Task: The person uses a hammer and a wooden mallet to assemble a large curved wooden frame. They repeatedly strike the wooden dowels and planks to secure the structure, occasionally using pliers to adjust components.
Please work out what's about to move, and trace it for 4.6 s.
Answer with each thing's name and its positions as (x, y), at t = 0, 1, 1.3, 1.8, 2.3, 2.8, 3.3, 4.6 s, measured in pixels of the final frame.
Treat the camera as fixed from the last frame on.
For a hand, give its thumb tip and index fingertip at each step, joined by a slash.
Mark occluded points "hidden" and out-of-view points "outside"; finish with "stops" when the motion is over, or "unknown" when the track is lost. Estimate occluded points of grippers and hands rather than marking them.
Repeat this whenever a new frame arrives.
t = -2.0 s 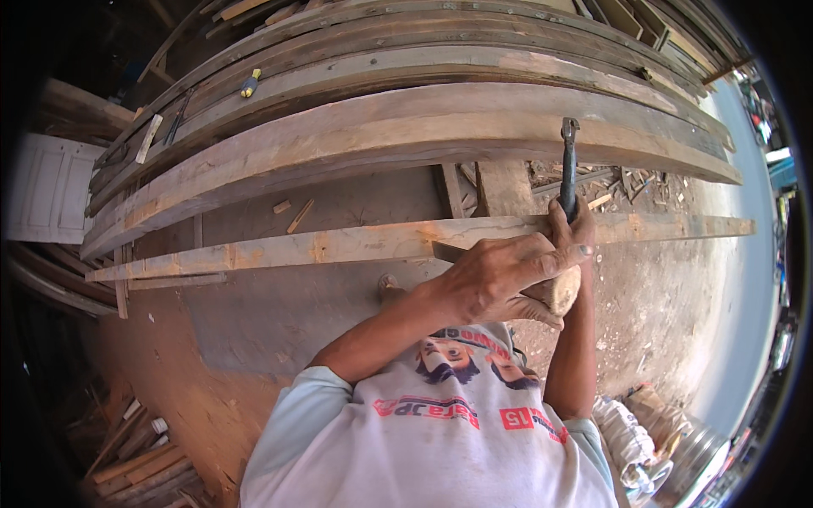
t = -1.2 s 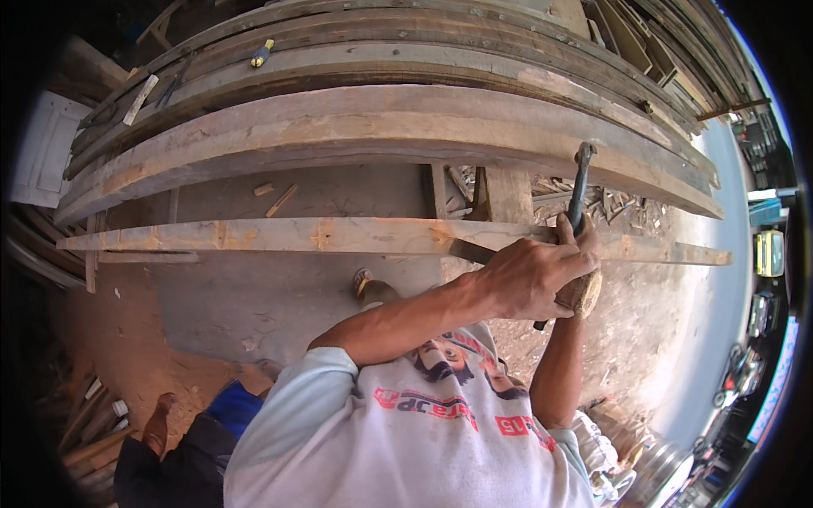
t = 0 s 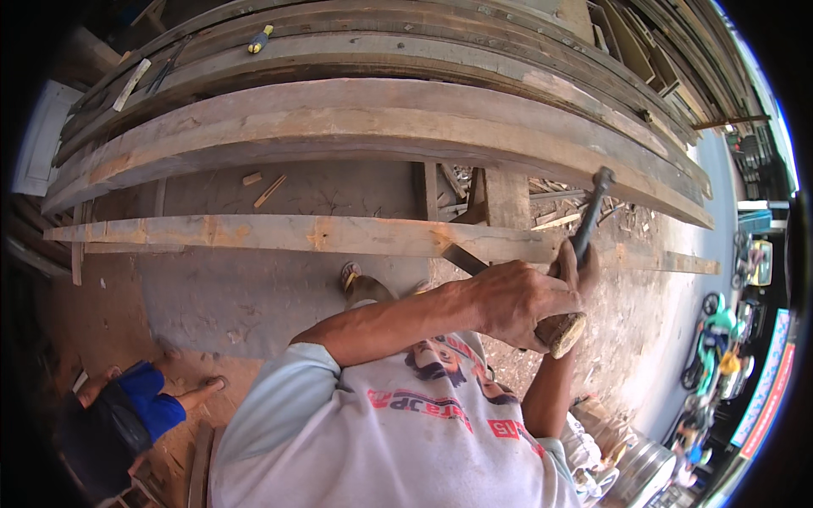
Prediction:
black-handled claw hammer: (579, 245) (592, 396) (653, 435) (640, 449) (566, 379) (563, 366) (556, 336) (728, 258)
wooden-handled chisel: (516, 297) (518, 283) (515, 286) (514, 284) (508, 292) (544, 273) (405, 177) (453, 167)
left hand: (540, 345)/(579, 309) (554, 333)/(570, 289) (550, 333)/(566, 293) (547, 330)/(560, 295) (539, 325)/(543, 312) (571, 316)/(595, 256) (432, 137)/(424, 120) (516, 146)/(499, 133)
right hand: (568, 240)/(571, 243) (596, 373)/(594, 373) (669, 412)/(658, 416) (650, 421)/(640, 426) (541, 367)/(540, 379) (551, 355)/(547, 361) (543, 328)/(541, 336) (724, 229)/(706, 222)

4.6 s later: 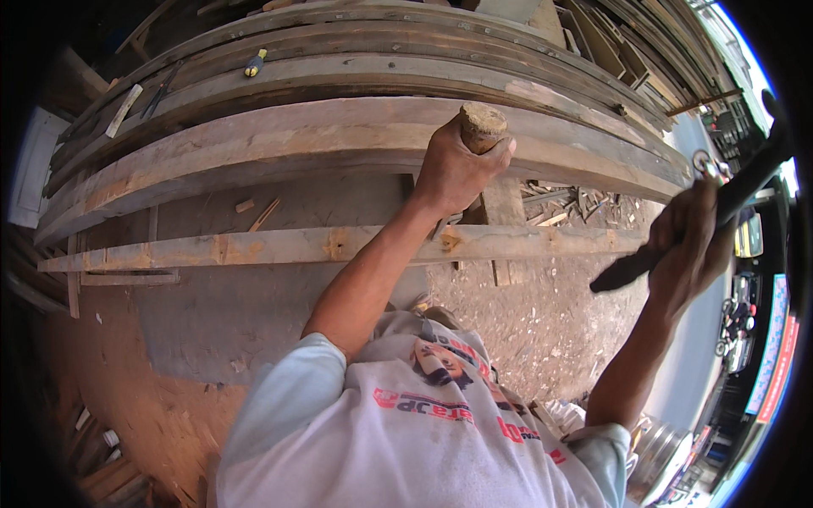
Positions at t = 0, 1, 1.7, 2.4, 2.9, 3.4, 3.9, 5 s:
black-handled claw hammer: (709, 216) (597, 120) (661, 75) (635, 90) (567, 192) (554, 241) (552, 244) (557, 161)
wooden-handled chisel: (461, 171) (463, 165) (457, 167) (457, 170) (421, 171) (396, 176) (419, 183) (448, 179)
left hand: (516, 149)/(499, 138) (510, 136)/(492, 140) (505, 135)/(486, 143) (501, 138)/(483, 141) (437, 132)/(432, 140) (395, 136)/(399, 153) (441, 147)/(425, 169) (491, 167)/(472, 155)
right hand: (700, 192)/(686, 191) (583, 124)/(597, 127) (629, 50)/(634, 54) (594, 71)/(599, 71) (538, 201)/(549, 207) (542, 233)/(542, 242) (541, 232)/(540, 240) (560, 177)/(569, 169)

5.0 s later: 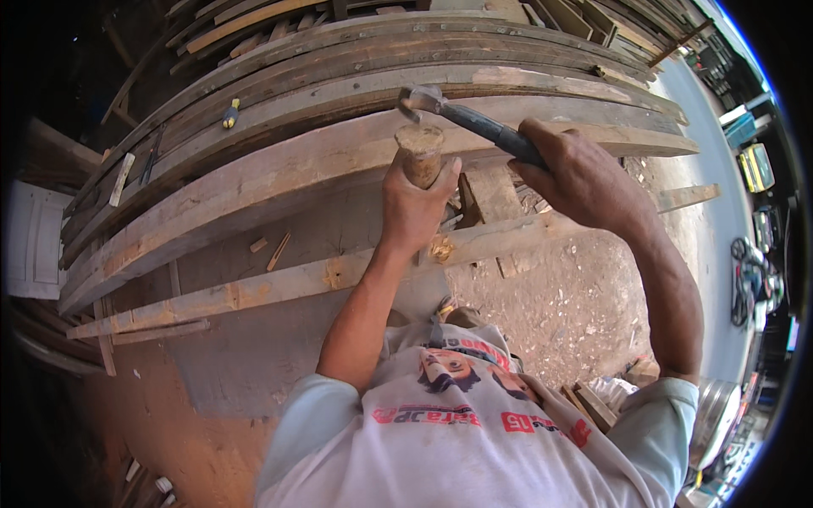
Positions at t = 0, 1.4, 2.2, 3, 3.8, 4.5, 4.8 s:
black-handled claw hammer: (518, 145) (532, 221) (503, 149) (547, 212) (547, 209) (540, 210) (555, 221)
wooden-handled chisel: (420, 188) (392, 189) (416, 191) (400, 205) (444, 307) (469, 299) (526, 304)
left hand: (459, 166)/(439, 159) (398, 153)/(396, 180) (445, 161)/(428, 160) (390, 149)/(403, 165) (444, 338)/(449, 282) (484, 325)/(485, 268) (566, 347)/(579, 291)
right hand: (524, 161)/(534, 149) (522, 224)/(534, 228) (517, 154)/(526, 146) (533, 212)/(543, 215) (538, 204)/(543, 211) (532, 210)/(537, 213) (544, 224)/(545, 224)

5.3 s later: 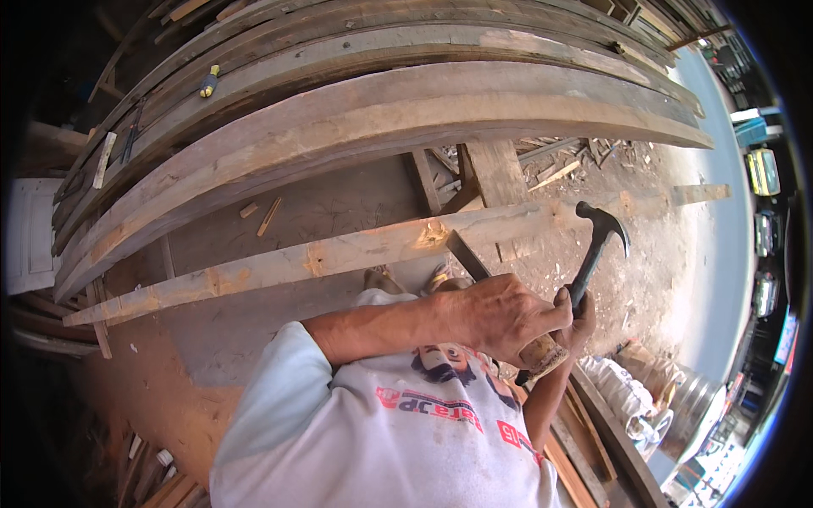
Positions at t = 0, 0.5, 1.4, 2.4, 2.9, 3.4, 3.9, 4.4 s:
black-handled claw hammer: (577, 292) (595, 342) (557, 380) (547, 381) (527, 371) (528, 350) (534, 370) (610, 414)
wooden-handled chisel: (500, 302) (484, 317) (473, 296) (481, 303) (447, 252) (475, 233) (491, 302) (500, 282)
left hand: (536, 354)/(547, 329) (501, 367)/(506, 350) (498, 351)/(499, 322) (505, 349)/(506, 343) (501, 289)/(500, 250) (529, 291)/(530, 223) (534, 345)/(536, 319) (548, 317)/(551, 283)
right hand: (563, 287)/(567, 287) (580, 336)/(587, 332) (540, 386)/(561, 378) (511, 367)/(535, 351) (506, 368)/(512, 365) (510, 346)/(516, 343) (521, 359)/(531, 350) (595, 389)/(599, 377)

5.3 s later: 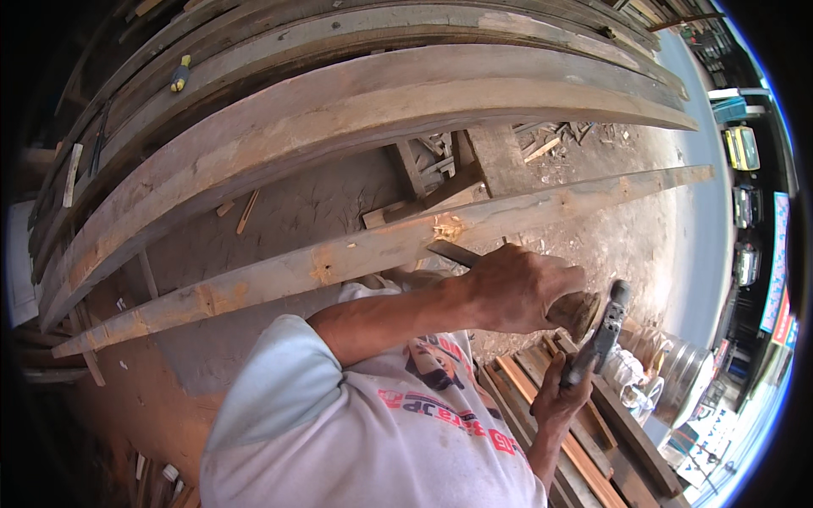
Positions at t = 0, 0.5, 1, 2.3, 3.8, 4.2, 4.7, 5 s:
black-handled claw hammer: (587, 356) (579, 348) (595, 346) (606, 385) (554, 367) (548, 361) (548, 357) (545, 353)
wooden-handled chisel: (517, 283) (490, 314) (512, 313) (525, 291) (456, 280) (476, 304) (526, 314) (495, 319)
left hand: (559, 327)/(565, 289) (523, 351)/(526, 343) (543, 359)/(554, 340) (564, 333)/(572, 297) (480, 316)/(480, 314) (504, 342)/(510, 339) (551, 356)/(555, 351) (530, 353)/(539, 330)
right hand: (560, 355)/(563, 359) (568, 353)/(556, 343) (578, 359)/(568, 347) (590, 383)/(579, 380) (548, 368)/(533, 370) (540, 362)/(529, 364) (537, 358)/(535, 355) (535, 351)/(528, 350)

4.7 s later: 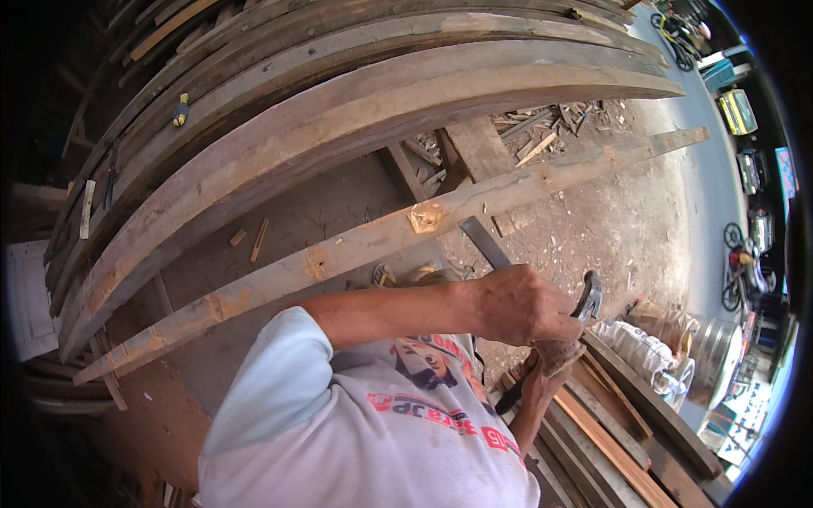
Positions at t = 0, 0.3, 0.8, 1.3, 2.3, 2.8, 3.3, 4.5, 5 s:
black-handled claw hammer: (559, 340) (555, 337) (549, 328) (573, 304) (632, 363) (635, 330) (632, 305) (601, 270) (600, 263)
wooden-handled chisel: (518, 290) (488, 299) (516, 249) (513, 253) (516, 246) (517, 229) (512, 217) (505, 217) (521, 248)
left hand: (552, 330)/(554, 324) (529, 330)/(535, 304) (553, 290)/(565, 267) (557, 285)/(562, 267) (557, 262)/(560, 253) (564, 242)/(565, 224) (557, 222)/(559, 206) (547, 236)/(552, 205) (574, 271)/(572, 223)
right hand: (547, 342)/(545, 341) (544, 335)/(538, 337) (541, 325)/(536, 330) (567, 299)/(561, 307) (631, 358)/(621, 349) (647, 312)/(628, 322) (646, 282)/(630, 295) (597, 254)/(593, 274) (596, 246)/(591, 265)

